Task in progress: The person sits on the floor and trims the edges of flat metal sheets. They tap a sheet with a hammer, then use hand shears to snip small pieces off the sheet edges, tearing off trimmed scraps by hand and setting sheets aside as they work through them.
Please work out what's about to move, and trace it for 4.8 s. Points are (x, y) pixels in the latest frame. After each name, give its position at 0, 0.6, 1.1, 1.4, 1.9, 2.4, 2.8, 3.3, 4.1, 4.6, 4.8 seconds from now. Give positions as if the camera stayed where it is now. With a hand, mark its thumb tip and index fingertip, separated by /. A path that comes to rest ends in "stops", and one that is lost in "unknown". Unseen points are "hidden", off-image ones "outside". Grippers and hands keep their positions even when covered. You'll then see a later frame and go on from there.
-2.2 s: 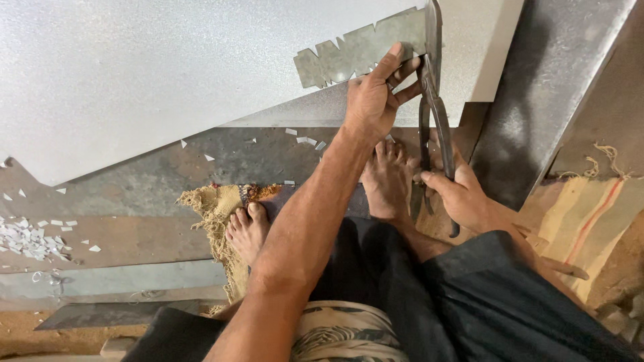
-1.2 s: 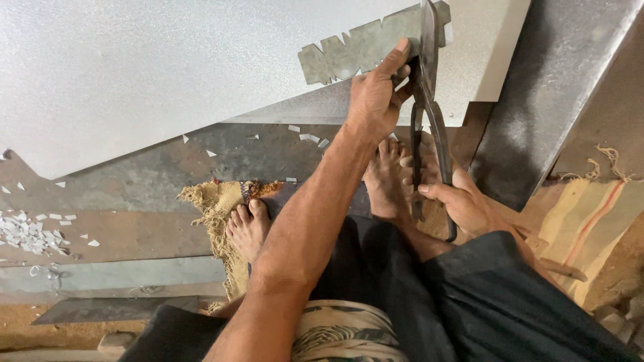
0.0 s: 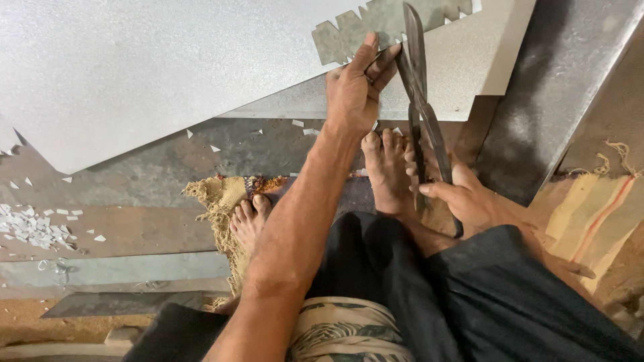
large metal hand shears: (419, 99) (413, 79) (417, 68) (421, 49) (415, 121) (412, 113) (403, 103) (408, 99) (406, 60) (421, 22) outside
notched grey metal template: (387, 22) (386, 24) (389, 7) outside (335, 31) (303, 39) (299, 45) (291, 52) (312, 4) outside outside
large silver metal sheet: (206, 52) (205, 58) (202, 48) (205, 39) (168, 51) (151, 64) (155, 74) (162, 79) (162, 37) outside outside
left hand: (367, 45)/(379, 41) (372, 46)/(384, 43) (382, 34)/(393, 26) (398, 12)/(408, 17) (322, 58)/(334, 61) (328, 65)/(335, 73) (329, 66)/(340, 73) (332, 67)/(341, 75) (352, 36)/(364, 39) (317, 15)/(331, 17) outside
right hand: (424, 189)/(417, 138) (416, 170)/(408, 130) (415, 168)/(400, 128) (404, 152)/(390, 129) (448, 193)/(438, 146) (442, 174)/(430, 139) (437, 167)/(421, 118) (444, 152)/(424, 106) (410, 152)/(396, 111) (395, 121)/(380, 87) (379, 84)/(372, 66)

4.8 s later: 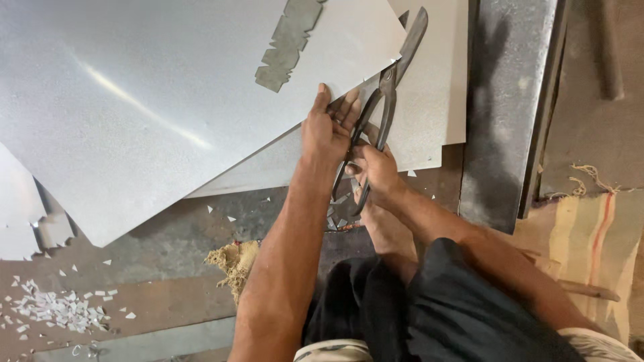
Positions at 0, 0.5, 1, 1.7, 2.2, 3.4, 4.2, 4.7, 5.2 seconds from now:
large metal hand shears: (388, 82) (386, 83) (404, 169) (376, 154) (388, 153) (355, 170) (423, 193) (415, 162) (415, 165)
notched grey metal template: (292, 38) (271, 24) (230, 76) hidden hidden hidden hidden hidden hidden
large silver metal sheet: (166, 80) (169, 80) (152, 140) (214, 203) (268, 198) (196, 207) (187, 188) (185, 179) (176, 174)
small metal scrap: hidden hidden hidden (321, 170) (321, 170) (321, 170) (321, 170) (321, 170) (337, 141)
left hand: (322, 90)/(332, 86) (322, 92)/(330, 89) (267, 148)/(282, 148) (315, 172)/(291, 168) (312, 171)/(296, 167) (312, 168)/(303, 169) (326, 145)/(322, 147) (320, 143)/(317, 146) (317, 142)/(321, 148)
right hand: (360, 148)/(352, 135) (356, 148)/(351, 144) (444, 215)/(427, 194) (428, 177)/(404, 157) (433, 178)/(412, 159) (397, 208)/(375, 185) (440, 223)/(441, 212) (425, 197)/(426, 191) (337, 149)/(350, 143)

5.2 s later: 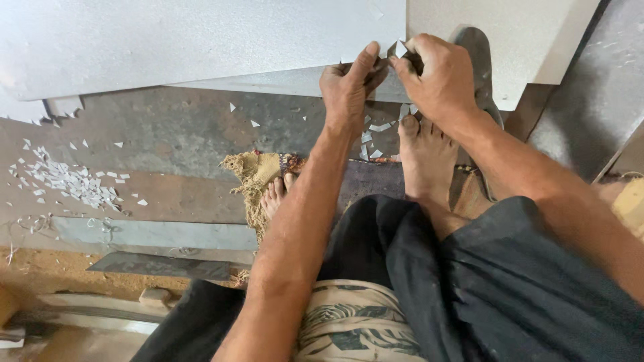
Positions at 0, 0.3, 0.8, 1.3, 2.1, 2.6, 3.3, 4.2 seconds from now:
large metal hand shears: (484, 101) (484, 101) (484, 101) (488, 108) (449, 104) (480, 125) (460, 168) (460, 168)
notched grey metal template: hidden hidden hidden hidden outside (367, 99) (350, 147) (350, 147)
large silver metal sheet: (201, 36) (199, 41) (207, 42) (210, 39) outside outside outside hidden
left hand: (370, 49)/(372, 59) (370, 57)/(369, 67) (371, 53)/(374, 61) (380, 49)/(376, 61) outside (382, 142)/(392, 101) (241, 93)/(214, 47) (292, 244)/(297, 235)
right hand: (393, 63)/(411, 58) (398, 44)/(416, 34) (451, 107)/(469, 84) (481, 150)/(475, 133) (458, 141)/(458, 138) (489, 90)/(481, 82) outside/(391, 11) unknown

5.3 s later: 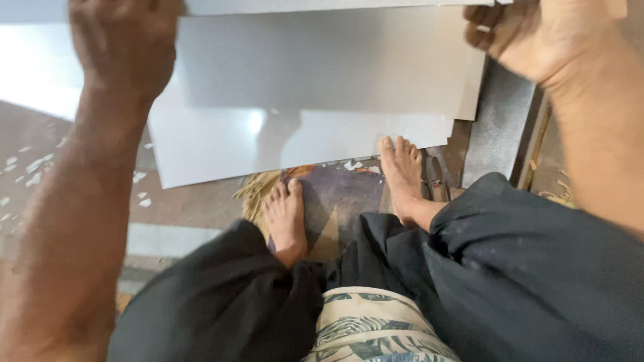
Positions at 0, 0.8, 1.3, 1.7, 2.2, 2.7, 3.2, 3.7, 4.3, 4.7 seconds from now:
large metal hand shears: (433, 171) (433, 171) (433, 171) (433, 171) (433, 171) (433, 171) (442, 153) (445, 154) (430, 150) (430, 150)
large silver metal sheet: (307, 75) (299, 77) (308, 86) (297, 96) (276, 95) (287, 72) (279, 78) (266, 67) (248, 18) outside
left hand: (158, 23)/(172, 9) (183, 171)/(155, 176) (155, 194)/(148, 185) (157, 195)/(151, 189) (147, 181)/(145, 174) (229, 156)/(228, 151) (262, 151)/(260, 143) (263, 139)/(259, 137) (290, 141)/(286, 143) (303, 179)/(302, 168)
right hand: outside (449, 157)/(451, 149) (446, 163)/(448, 147) (421, 154)/(435, 143) (404, 160)/(425, 152) (432, 149)/(456, 132) (447, 208)/(470, 194) (453, 201)/(472, 200) (292, 83)/(298, 79) (293, 12)/(306, 25)

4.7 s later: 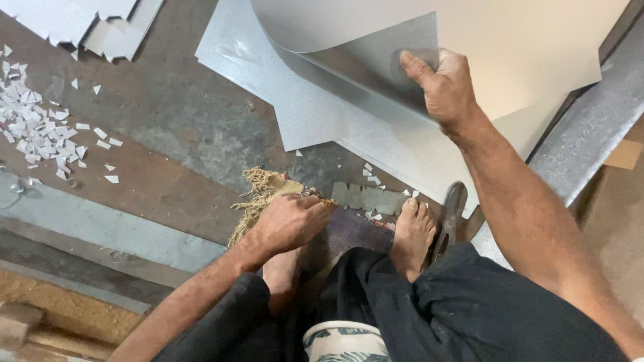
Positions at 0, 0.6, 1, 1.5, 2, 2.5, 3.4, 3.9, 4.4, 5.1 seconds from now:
large silver metal sheet: (443, 45) (442, 9) (439, 32) (403, 38) outside outside (295, 8) (314, 90) (319, 91) outside
left hand: (327, 221)/(329, 208) (320, 215)/(309, 213) (334, 134)/(342, 111) (241, 159)/(254, 148) (301, 138)/(300, 114) (368, 102)/(361, 98) (359, 143)/(363, 155) (414, 186)/(420, 191) (425, 189)/(434, 195) (320, 124)/(307, 97)
right hand: (403, 58)/(404, 74) (379, 32)/(387, 46) (347, 125)/(362, 121) (486, 111)/(464, 113) (408, 280)/(376, 234) unknown

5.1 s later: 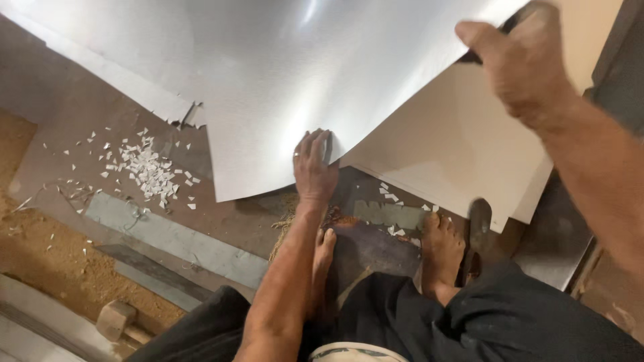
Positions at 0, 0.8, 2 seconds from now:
large metal hand shears: (476, 241) (476, 241) (472, 269)
large silver metal sheet: (312, 60) (378, 91) (376, 195)
left hand: (340, 153)/(327, 133) (294, 142)/(341, 127) (348, 188)/(349, 191)
right hand: (469, 48)/(478, 68) (402, 163)/(399, 157) (447, 249)/(451, 244)

